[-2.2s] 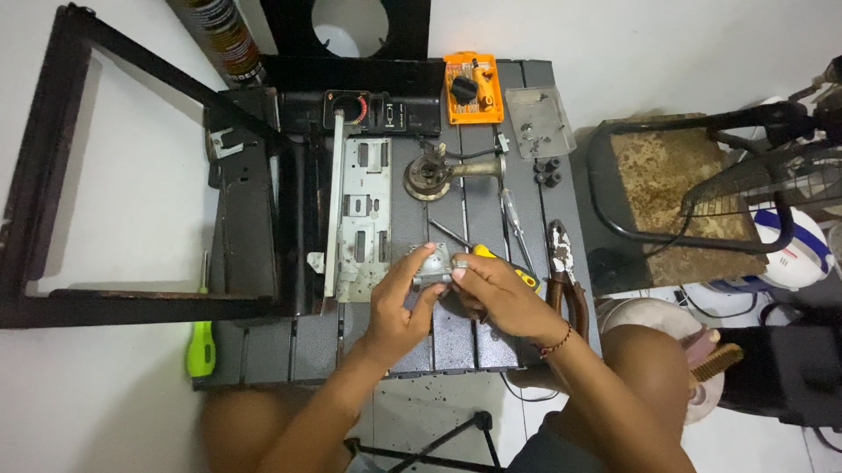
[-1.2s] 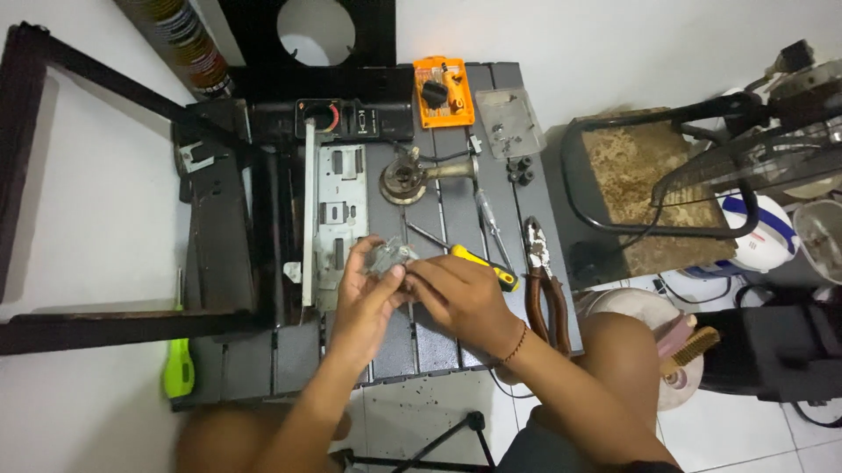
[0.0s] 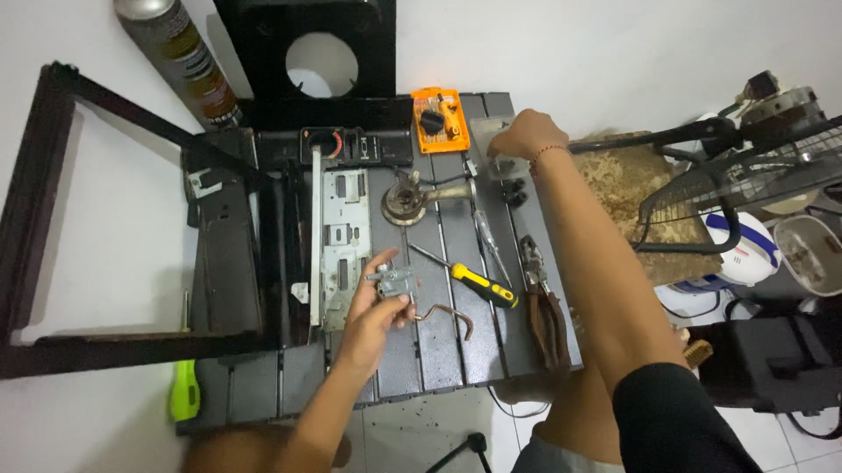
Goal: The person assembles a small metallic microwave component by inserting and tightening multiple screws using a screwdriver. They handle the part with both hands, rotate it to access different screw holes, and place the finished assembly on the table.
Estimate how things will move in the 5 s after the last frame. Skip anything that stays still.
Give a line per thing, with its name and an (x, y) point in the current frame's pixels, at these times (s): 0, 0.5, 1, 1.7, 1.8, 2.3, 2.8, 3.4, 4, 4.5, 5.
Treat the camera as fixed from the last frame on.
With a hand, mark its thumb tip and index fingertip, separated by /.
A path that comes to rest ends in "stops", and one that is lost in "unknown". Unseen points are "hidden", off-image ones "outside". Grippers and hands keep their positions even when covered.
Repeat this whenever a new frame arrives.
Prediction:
small silver metal valve body: (395, 282) (376, 280) (373, 279) (403, 294) (403, 295) (403, 290) (401, 287) (401, 287) (401, 289) (401, 290) (388, 283)
left hand: (406, 300)/(395, 257) (387, 301)/(376, 255) (381, 300)/(376, 257) (387, 291)/(405, 263) (389, 293)/(405, 262) (403, 300)/(406, 262) (405, 299)/(405, 259) (412, 308)/(406, 264) (418, 310)/(407, 262) (424, 313)/(408, 261) (411, 299)/(390, 253)
right hand: (497, 146)/(511, 145) (504, 143)/(506, 143) (529, 140)/(531, 143) (431, 284)/(424, 267) (421, 289)/(415, 279) (415, 287)/(414, 285) (417, 284)/(413, 282) (417, 287)/(417, 285) (423, 287)/(422, 286) (421, 286)/(421, 281) (437, 269)/(437, 252)

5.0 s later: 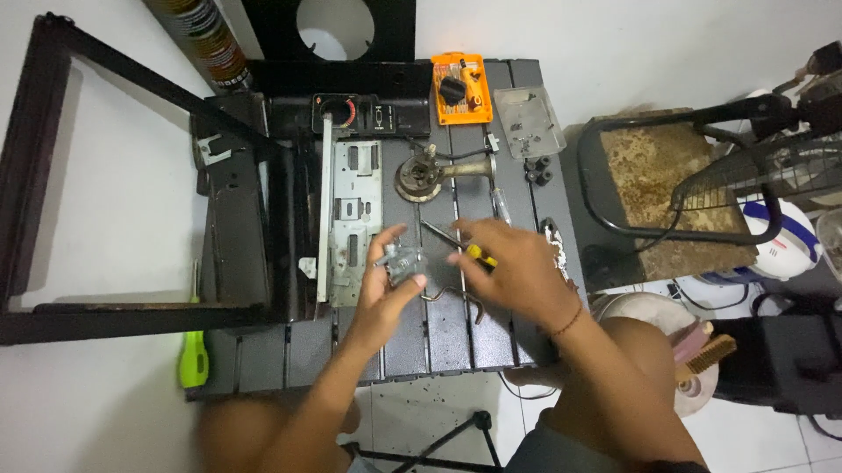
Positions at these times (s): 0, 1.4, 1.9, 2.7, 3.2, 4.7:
small silver metal valve body: (401, 263) (370, 249) stops
left hand: (424, 280)/(404, 231) (395, 259)/(376, 220) (394, 260)/(375, 222) (393, 261)/(375, 223) (394, 260)/(375, 223) (387, 260)/(379, 222)
right hand: (453, 251)/(453, 232) (475, 263)/(459, 245) (479, 263)/(471, 246) (479, 266)/(473, 252) (484, 277)/(484, 249) (481, 273)/(472, 257)

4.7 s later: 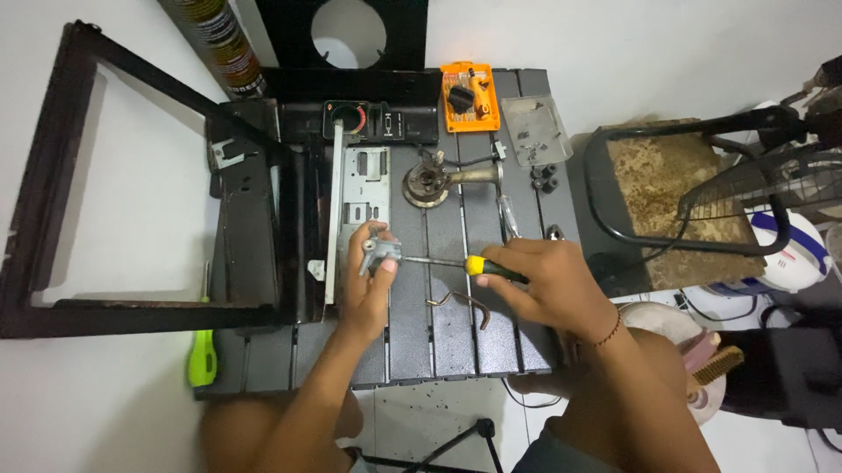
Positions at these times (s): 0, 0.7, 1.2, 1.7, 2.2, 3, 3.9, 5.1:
small silver metal valve body: (382, 252) (385, 252) (387, 258) (387, 259) (383, 251) (413, 274) (420, 264) (422, 276)
yellow and black screwdriver: (475, 265) (478, 261) (481, 269) (480, 270) (498, 245) hidden (435, 234) (435, 234)
left hand: (391, 262)/(384, 224) (397, 261)/(383, 225) (401, 265)/(392, 232) (398, 268)/(389, 232) (373, 247)/(379, 224) (381, 253)/(430, 251) (437, 281)/(421, 250) (429, 295)/(413, 275)
right hand: (484, 276)/(476, 260) (485, 272)/(484, 254) (489, 279)/(483, 262) (489, 279)/(483, 264) (503, 259)/(500, 246) (415, 325)/(419, 244) (440, 287)/(439, 236) (443, 301)/(446, 287)

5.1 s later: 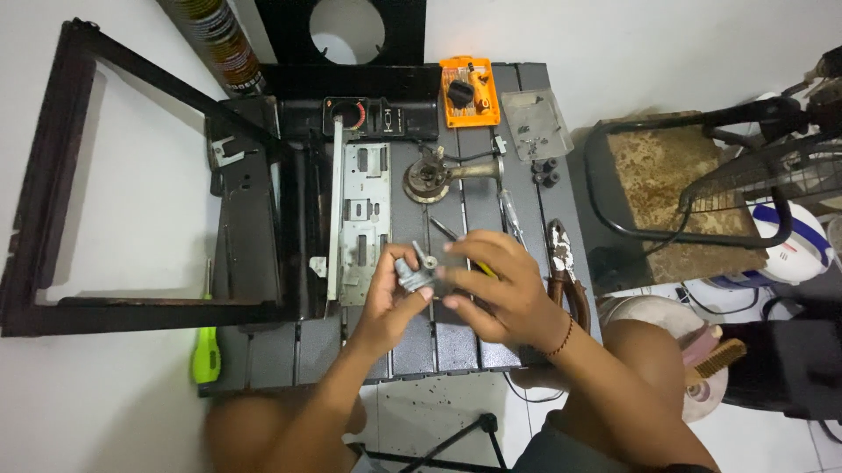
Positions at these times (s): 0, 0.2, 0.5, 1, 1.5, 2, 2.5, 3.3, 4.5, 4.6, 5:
small silver metal valve body: (418, 273) (411, 262) (412, 263) (402, 262) (417, 271) (411, 267) (405, 268) (412, 286) (422, 288) stops
left hand: (427, 292)/(410, 272) (417, 276)/(406, 260) (422, 277)/(411, 259) (422, 277)/(399, 258) (446, 286)/(417, 272) (442, 281)/(401, 271) (433, 284)/(394, 272) (439, 299)/(405, 286) (415, 274)/(420, 270) (419, 277)/(424, 272) (413, 270)/(421, 272)
right hand: (439, 298)/(442, 284) (439, 295)/(434, 279) (450, 292)/(450, 283) (446, 288)/(439, 272) (448, 261)/(430, 258) (465, 235)/(434, 238) (433, 267)/(422, 251) (440, 282)/(419, 261) (450, 277)/(447, 246) (448, 281)/(442, 247) (420, 327)/(433, 317)

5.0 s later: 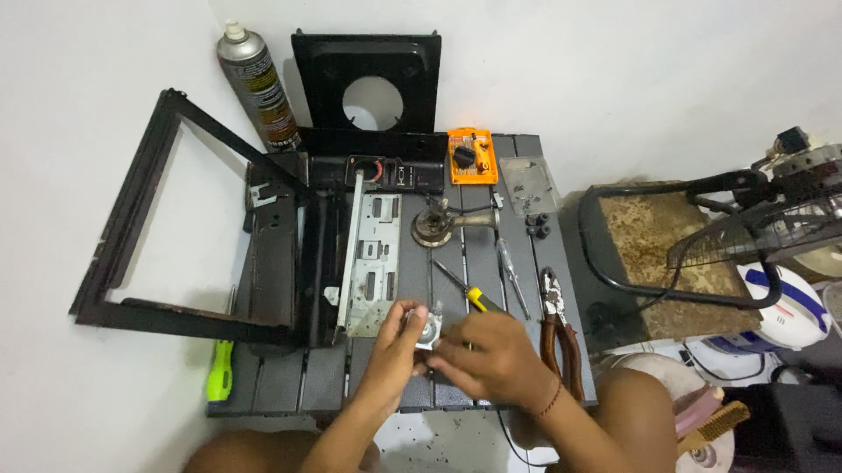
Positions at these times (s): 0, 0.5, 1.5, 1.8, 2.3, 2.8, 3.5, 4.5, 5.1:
small silver metal valve body: (426, 328) (421, 337) (438, 336) (438, 335) (434, 337) (437, 342) stops
left hand: (423, 311)/(429, 314) (426, 317)/(427, 323) (462, 359)/(442, 328) (456, 353)/(435, 326) (454, 356)/(429, 331) (459, 359)/(430, 346) (455, 356)/(437, 350) (453, 361)/(437, 346) (458, 363)/(440, 348)
right hand: (427, 360)/(439, 353) (429, 360)/(433, 339) (468, 305)/(479, 336) (462, 320)/(464, 332) (452, 340)/(456, 342) (452, 341)/(455, 344) (459, 323)/(460, 338) (466, 314)/(458, 315) (454, 326)/(456, 330)

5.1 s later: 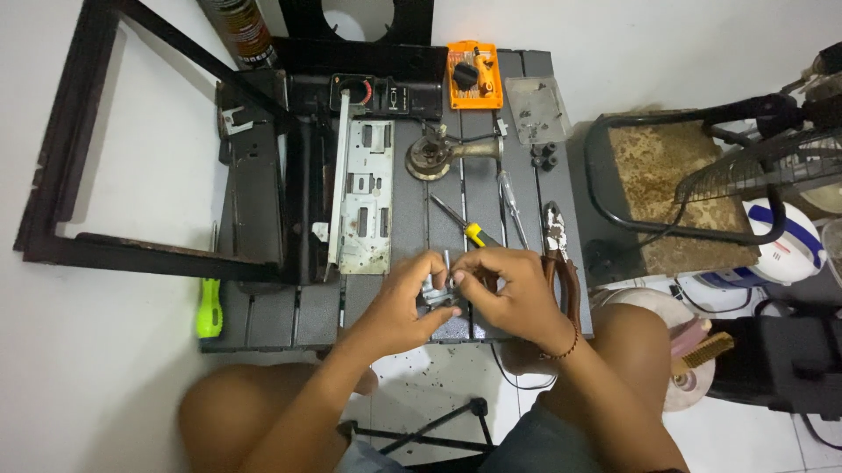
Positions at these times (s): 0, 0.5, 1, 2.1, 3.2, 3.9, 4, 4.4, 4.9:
small silver metal valve body: (438, 290) (435, 289) (425, 266) (450, 250) (446, 255) (437, 247) stops
left hand: (455, 310)/(436, 294) (453, 302)/(432, 291) (409, 246)/(415, 248) (423, 251)/(427, 241) (435, 279)/(424, 243) (423, 266)/(426, 246) (419, 267)/(419, 243) (430, 259)/(436, 252) (425, 258)/(433, 250)
right hand: (452, 271)/(453, 275) (454, 270)/(452, 269) (436, 282)/(438, 251) (474, 235)/(448, 274) (463, 276)/(447, 235) (439, 293)/(453, 230) (448, 283)/(454, 233) (452, 269)/(452, 228) (452, 259)/(450, 228)

